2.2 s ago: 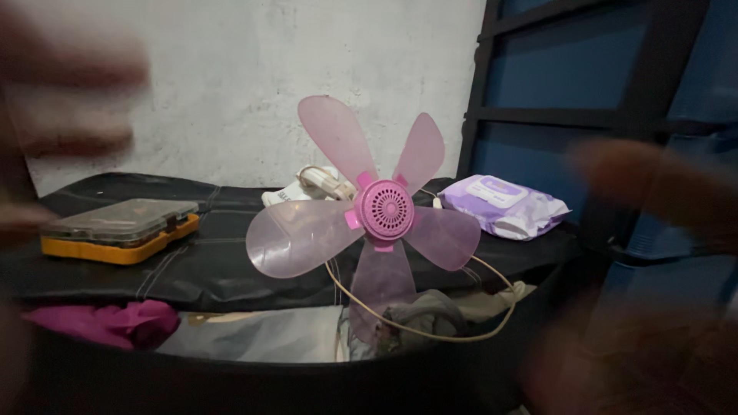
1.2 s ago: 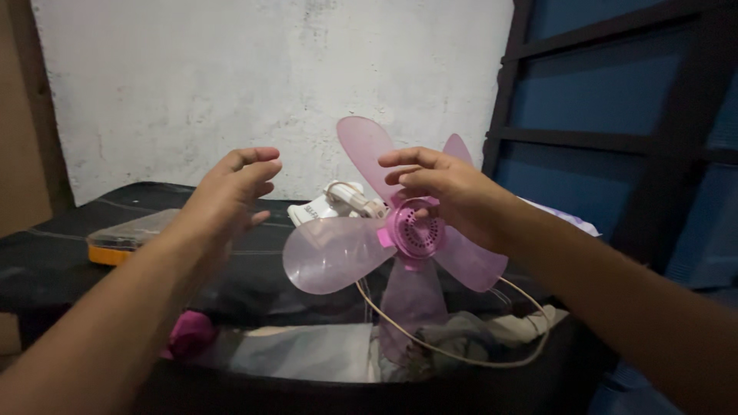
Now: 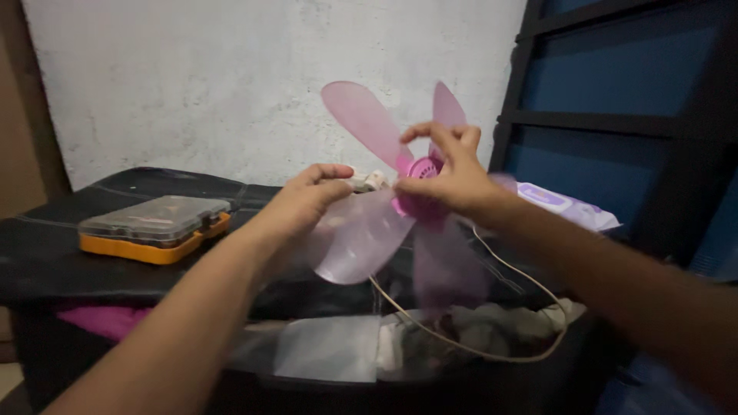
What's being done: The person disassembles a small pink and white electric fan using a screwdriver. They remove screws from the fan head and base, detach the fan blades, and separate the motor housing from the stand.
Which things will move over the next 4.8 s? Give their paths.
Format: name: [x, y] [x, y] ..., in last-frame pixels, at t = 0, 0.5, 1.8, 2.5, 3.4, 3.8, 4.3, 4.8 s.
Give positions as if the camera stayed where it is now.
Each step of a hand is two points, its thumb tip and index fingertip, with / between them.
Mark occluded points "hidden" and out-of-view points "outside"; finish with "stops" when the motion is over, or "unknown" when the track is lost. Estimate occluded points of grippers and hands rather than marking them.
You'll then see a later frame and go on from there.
pink and white clip fan: [413, 191] [415, 142] [405, 172] [397, 172] [389, 178] [415, 166] [398, 127] [406, 187]
left hand: [346, 192]/[349, 177] [341, 199]/[283, 152] [295, 184]/[247, 147] [305, 226]/[249, 179] [378, 194]/[363, 158] [377, 196]/[375, 170] [345, 172]/[356, 131] [352, 183]/[372, 165]
right hand: [397, 193]/[403, 139] [435, 174]/[413, 77] [433, 211]/[429, 132] [447, 201]/[433, 137] [453, 198]/[424, 139] [491, 205]/[465, 147] [479, 180]/[502, 118] [473, 231]/[467, 214]

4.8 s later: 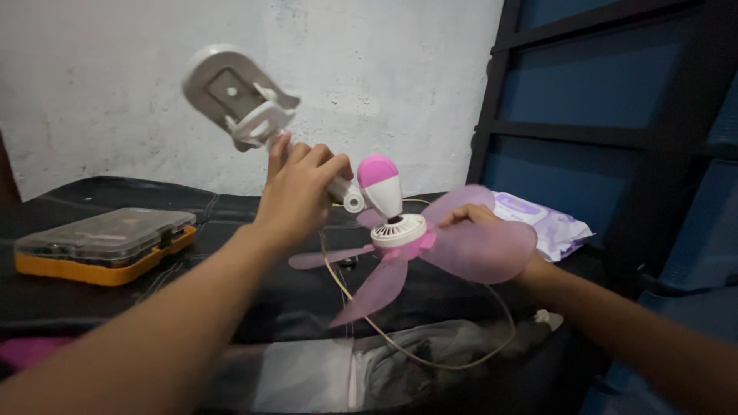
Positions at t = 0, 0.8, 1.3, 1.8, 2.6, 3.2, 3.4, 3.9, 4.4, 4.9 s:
pink and white clip fan: [384, 198] [407, 221] [382, 223] stops
orange tool case with clear lid: [107, 247] [107, 247] [107, 247] [81, 261] [90, 268] [98, 271] [111, 273] [212, 276] [225, 271] [223, 270]
orange and black T-handle screwdriver: hidden hidden hidden [79, 251] [79, 251] [79, 251] [79, 251] [79, 251] [79, 251] [226, 247]
left hand: [328, 195]/[348, 177] [349, 214]/[382, 184] [199, 210]/[171, 168] [100, 180]/[82, 189] [94, 259]/[84, 253] [101, 266]/[68, 251] [103, 266]/[83, 250] [195, 276]/[195, 257] [206, 274]/[206, 254] [229, 251]/[210, 252]
right hand: [455, 241]/[448, 223] [505, 232]/[487, 221] [328, 235]/[312, 228] [221, 255]/[199, 248] [150, 233]/[154, 235] [156, 230]/[170, 238] [170, 225]/[182, 233] [268, 239]/[276, 247] [266, 232]/[267, 241] [271, 236]/[259, 245]

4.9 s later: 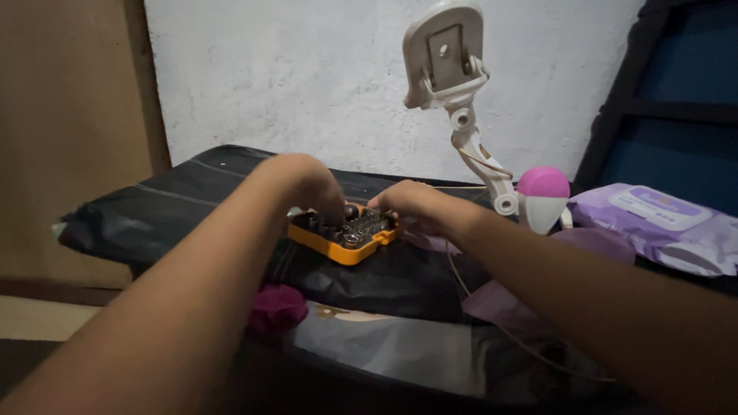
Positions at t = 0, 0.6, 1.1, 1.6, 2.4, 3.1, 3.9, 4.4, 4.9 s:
orange tool case with clear lid: [345, 234] [390, 233] stops
orange and black T-handle screwdriver: [349, 213] [370, 162] [424, 187] [446, 206] [450, 211] [452, 209] [453, 211] [577, 192] [688, 196]
metal screwdriver bit: hidden hidden hidden hidden hidden hidden hidden [459, 133] [544, 159]
left hand: [346, 217]/[327, 216] [344, 166]/[350, 169] [343, 220]/[346, 213] [357, 214]/[354, 209] [360, 217]/[360, 218] [366, 211]/[366, 211] [378, 222]/[371, 206] [443, 137]/[442, 136] [531, 156]/[528, 160]
right hand: [378, 207]/[366, 214] [386, 159]/[381, 172] [452, 172]/[445, 180] [477, 195]/[463, 205] [478, 209]/[467, 218] [483, 204]/[473, 214] [482, 202]/[473, 214] [603, 201]/[591, 206] [710, 202]/[679, 209]

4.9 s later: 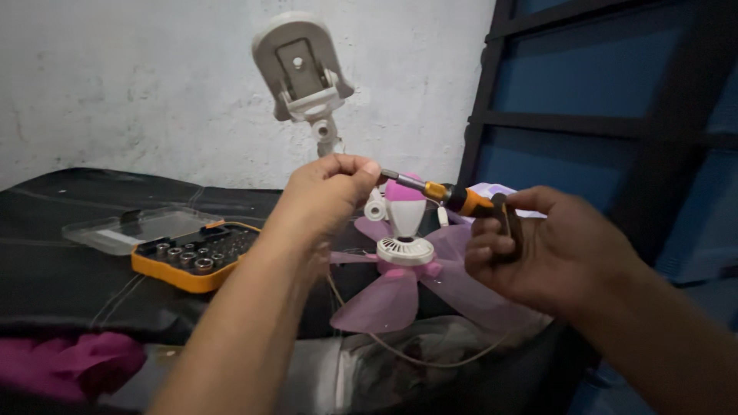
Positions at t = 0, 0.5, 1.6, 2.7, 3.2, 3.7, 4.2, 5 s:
pink and white clip fan: [405, 211] [405, 211] [405, 211] [378, 118] [409, 141] [416, 151] [421, 154] [423, 147]
orange and black T-handle screwdriver: [465, 201] [479, 217] [479, 207] [529, 103] [503, 151] [505, 135] [514, 118] [463, 191]
metal screwdriver bit: [387, 173] [402, 188] [405, 192] [462, 85] [470, 102] [476, 117] [469, 97] [424, 182]
left hand: [376, 170]/[375, 174] [395, 189]/[394, 192] [365, 180]/[336, 179] [340, 125]/[362, 125] [372, 150]/[388, 144] [404, 177]/[408, 193] [423, 153]/[408, 157] [417, 130]/[419, 147]
right hand: [506, 203]/[488, 209] [529, 217]/[504, 228] [523, 202]/[500, 214] [575, 102]/[551, 105] [504, 131]/[499, 136] [500, 155]/[510, 133] [514, 148]/[527, 113] [462, 187]/[455, 187]

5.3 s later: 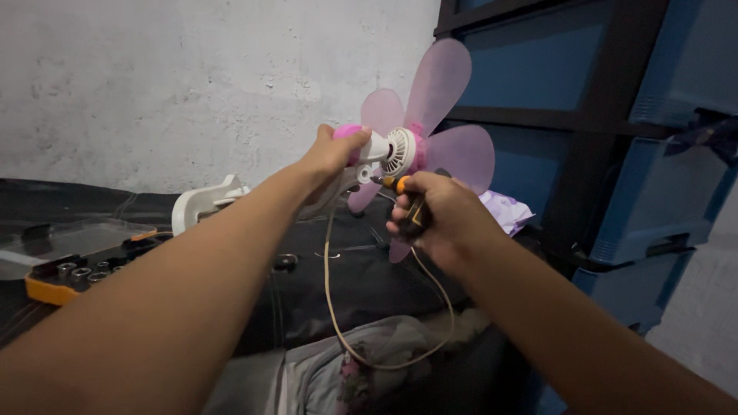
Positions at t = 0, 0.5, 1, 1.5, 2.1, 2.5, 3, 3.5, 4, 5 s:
orange tool case with clear lid: [92, 272] [92, 272] [92, 272] [92, 272] [92, 272] [92, 272] [92, 272] [92, 272] [92, 272] outside
orange and black T-handle screwdriver: [405, 186] [401, 178] [404, 179] [399, 179] [389, 188] [427, 182] [353, 188] [219, 186] [234, 193] [206, 191]
metal screwdriver bit: [372, 179] [370, 175] [369, 175] [368, 175] [366, 177] [378, 159] [304, 152] hidden hidden hidden
left hand: [368, 129]/[345, 136] [367, 127]/[347, 136] [358, 114]/[349, 137] [355, 114]/[346, 135] [355, 115]/[348, 135] [360, 135]/[317, 134] [299, 136]/[308, 141] [131, 130]/[140, 133] [95, 215]/[92, 225] [72, 260]/[71, 253]
right hand: [408, 180]/[402, 186] [406, 170]/[392, 175] [409, 171]/[391, 175] [399, 170]/[397, 172] [395, 216]/[392, 202] [437, 189]/[460, 187] [377, 190]/[395, 204] [253, 186]/[278, 203] [253, 191]/[268, 201] [222, 189]/[238, 193]

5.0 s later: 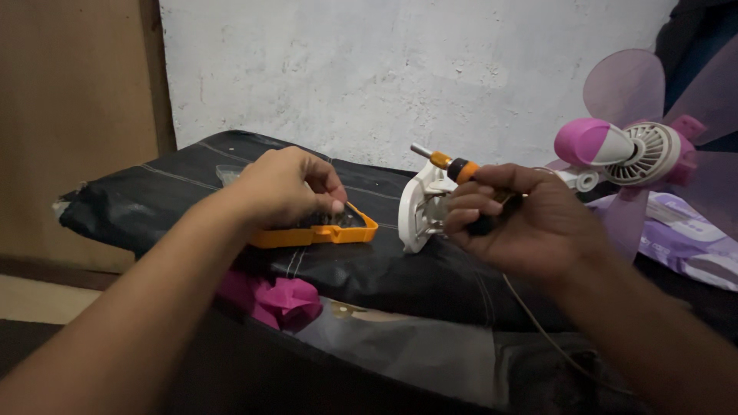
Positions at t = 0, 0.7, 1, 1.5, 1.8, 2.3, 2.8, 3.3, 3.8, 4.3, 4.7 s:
orange and black T-handle screwdriver: [462, 172] [406, 198] [405, 205] [400, 204] [390, 207] [391, 207] [397, 206] [403, 210] [403, 214] [406, 211] [466, 160]
left hand: [340, 211]/[336, 205] [305, 195]/[309, 197] [299, 196]/[303, 205] [297, 199]/[301, 207] [305, 215]/[298, 212] [295, 219]/[291, 184] [311, 214]/[302, 202] [308, 223]/[298, 204] [321, 222]/[301, 213] [295, 198]/[288, 190] [355, 95]/[356, 106]
right hand: [480, 171]/[491, 177] [428, 202]/[438, 208] [423, 207]/[436, 209] [418, 207]/[435, 211] [409, 210]/[425, 213] [410, 213]/[428, 215] [417, 211]/[435, 214] [422, 215]/[439, 219] [422, 217]/[440, 221] [426, 215]/[443, 217] [494, 164]/[505, 181]

